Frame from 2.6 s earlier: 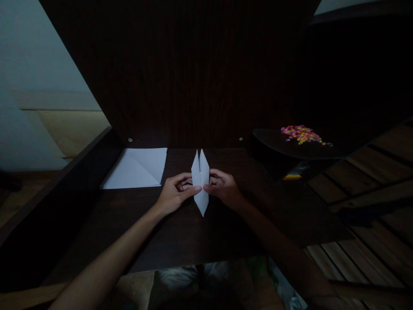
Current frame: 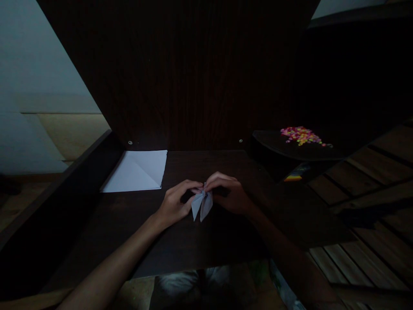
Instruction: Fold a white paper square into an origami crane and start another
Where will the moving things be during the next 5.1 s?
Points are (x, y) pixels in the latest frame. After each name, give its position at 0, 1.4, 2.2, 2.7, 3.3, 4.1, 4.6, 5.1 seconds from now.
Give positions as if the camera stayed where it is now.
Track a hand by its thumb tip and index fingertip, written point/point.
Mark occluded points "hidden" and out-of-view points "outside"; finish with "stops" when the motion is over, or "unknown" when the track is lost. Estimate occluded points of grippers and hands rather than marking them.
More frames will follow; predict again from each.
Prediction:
folded white origami paper: (203, 201) (201, 199) (200, 198) (202, 196) (199, 190) (202, 191) (201, 196) (203, 200)
left hand: (199, 195)/(204, 187) (199, 195)/(204, 190) (200, 196)/(204, 191) (199, 195)/(205, 189) (202, 193)/(202, 192) (205, 189)/(202, 191) (206, 193)/(202, 194) (208, 197)/(207, 193)
right hand: (206, 198)/(204, 194) (206, 196)/(205, 194) (205, 195)/(202, 191) (206, 191)/(201, 187) (203, 196)/(207, 191) (202, 188)/(208, 175) (200, 188)/(208, 191) (201, 185)/(204, 189)

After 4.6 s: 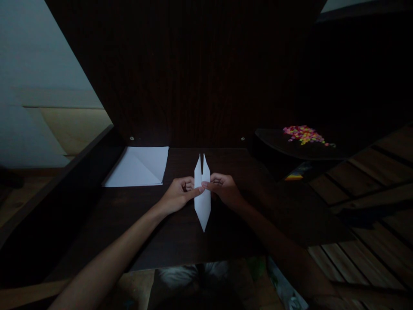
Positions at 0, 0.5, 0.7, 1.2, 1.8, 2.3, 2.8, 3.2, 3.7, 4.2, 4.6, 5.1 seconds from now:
folded white origami paper: (203, 192) (204, 196) (201, 191) (200, 189) (203, 187) (204, 178) (207, 181) (205, 182) (204, 181) (206, 181) (210, 175) (205, 181)
left hand: (207, 190)/(203, 190) (209, 194)/(208, 190) (205, 187)/(204, 184) (203, 184)/(202, 181) (204, 182)/(195, 188) (200, 181)/(201, 182) (203, 186)/(203, 188) (202, 183)/(199, 176) (204, 185)/(197, 180) (207, 186)/(196, 185) (209, 191)/(202, 195) (204, 185)/(194, 180)
right hand: (201, 184)/(209, 187) (202, 182)/(205, 186) (201, 183)/(200, 192) (206, 179)/(205, 187) (204, 181)/(211, 187) (203, 184)/(208, 188) (206, 184)/(212, 189) (206, 181)/(206, 186) (205, 183)/(212, 175) (207, 176)/(215, 177) (212, 171)/(218, 174) (207, 176)/(209, 176)

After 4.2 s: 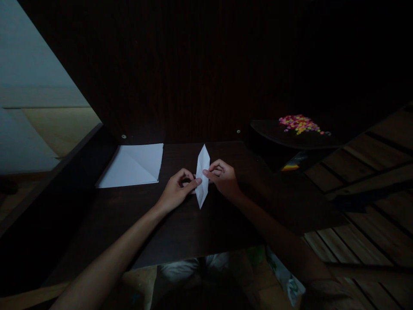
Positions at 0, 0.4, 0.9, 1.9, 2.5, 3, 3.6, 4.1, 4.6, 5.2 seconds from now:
folded white origami paper: (203, 176) (206, 169) (202, 176) (199, 184) (199, 185) (199, 185) (199, 185) (200, 185) (201, 186) (202, 182)
left hand: (203, 181)/(193, 181) (206, 186)/(199, 191) (201, 180)/(191, 176) (195, 189)/(196, 189) (197, 192)/(197, 191) (197, 194)/(195, 194) (194, 188)/(192, 194) (195, 189)/(194, 191) (190, 190)/(199, 187) (195, 193)/(196, 191)
right hand: (203, 171)/(211, 171) (208, 165)/(214, 168) (203, 171)/(206, 171) (201, 188)/(202, 187) (202, 191)/(203, 190) (202, 193)/(203, 195) (202, 189)/(207, 189) (203, 189)/(207, 185) (205, 188)/(197, 181) (210, 182)/(204, 174)

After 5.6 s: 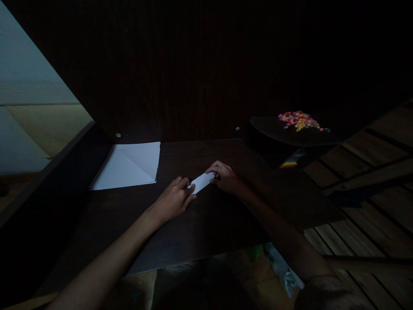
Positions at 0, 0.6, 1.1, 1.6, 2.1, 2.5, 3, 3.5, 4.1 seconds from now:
left hand: (195, 196)/(197, 189) (197, 194)/(197, 191) (195, 195)/(201, 186) (194, 196)/(203, 188) (195, 200)/(202, 188) (196, 207)/(202, 190) (189, 206)/(198, 200) (199, 201)/(201, 190) (192, 170)/(192, 172)
right hand: (212, 180)/(205, 174) (206, 183)/(208, 182) (206, 183)/(208, 182) (206, 182)/(208, 183) (207, 183)/(209, 183) (207, 183)/(208, 180) (208, 183)/(208, 181) (206, 183)/(207, 181) (220, 158)/(217, 159)

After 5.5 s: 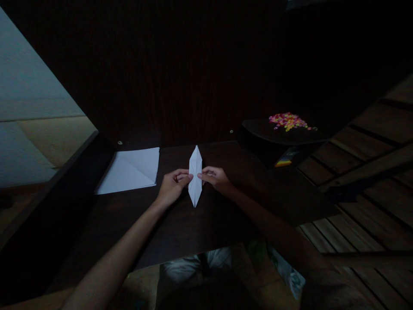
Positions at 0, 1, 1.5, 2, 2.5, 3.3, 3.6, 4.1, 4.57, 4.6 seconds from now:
left hand: (196, 176)/(192, 174) (200, 181)/(195, 184) (198, 178)/(195, 182) (199, 179)/(194, 183) (198, 177)/(195, 182) (190, 170)/(189, 174) (195, 175)/(191, 174) (196, 176)/(192, 176) (196, 175)/(195, 176) (196, 175)/(195, 176)
right hand: (196, 177)/(200, 176) (197, 179)/(202, 180) (197, 179)/(202, 179) (196, 182)/(201, 179) (196, 186)/(201, 184) (197, 181)/(197, 183) (199, 176)/(200, 176) stops

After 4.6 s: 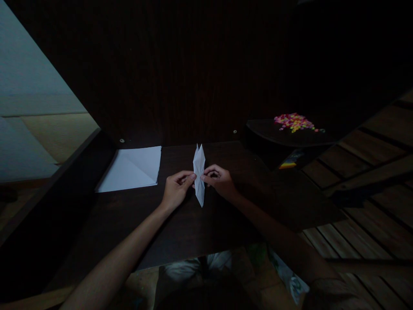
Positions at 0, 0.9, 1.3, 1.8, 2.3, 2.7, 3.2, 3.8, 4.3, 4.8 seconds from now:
folded white origami paper: (199, 175) (202, 179) (201, 177) (203, 178) (203, 179) (202, 178) (200, 177) (199, 178) (202, 183) (203, 187)
left hand: (198, 176)/(197, 176) (200, 178)/(199, 179) (199, 177)/(201, 177) (201, 179)/(197, 168) (198, 175)/(195, 167) (200, 181)/(191, 169) (202, 181)/(198, 183) (201, 176)/(199, 181) (206, 181)/(201, 185) (205, 180)/(201, 186)
right hand: (200, 177)/(205, 174) (202, 180)/(205, 178) (198, 184)/(202, 181) (198, 186)/(204, 182) (205, 182)/(207, 179) (205, 181)/(212, 170) (202, 176)/(210, 170) (200, 180)/(205, 173) (202, 178)/(208, 181) (202, 178)/(208, 182)

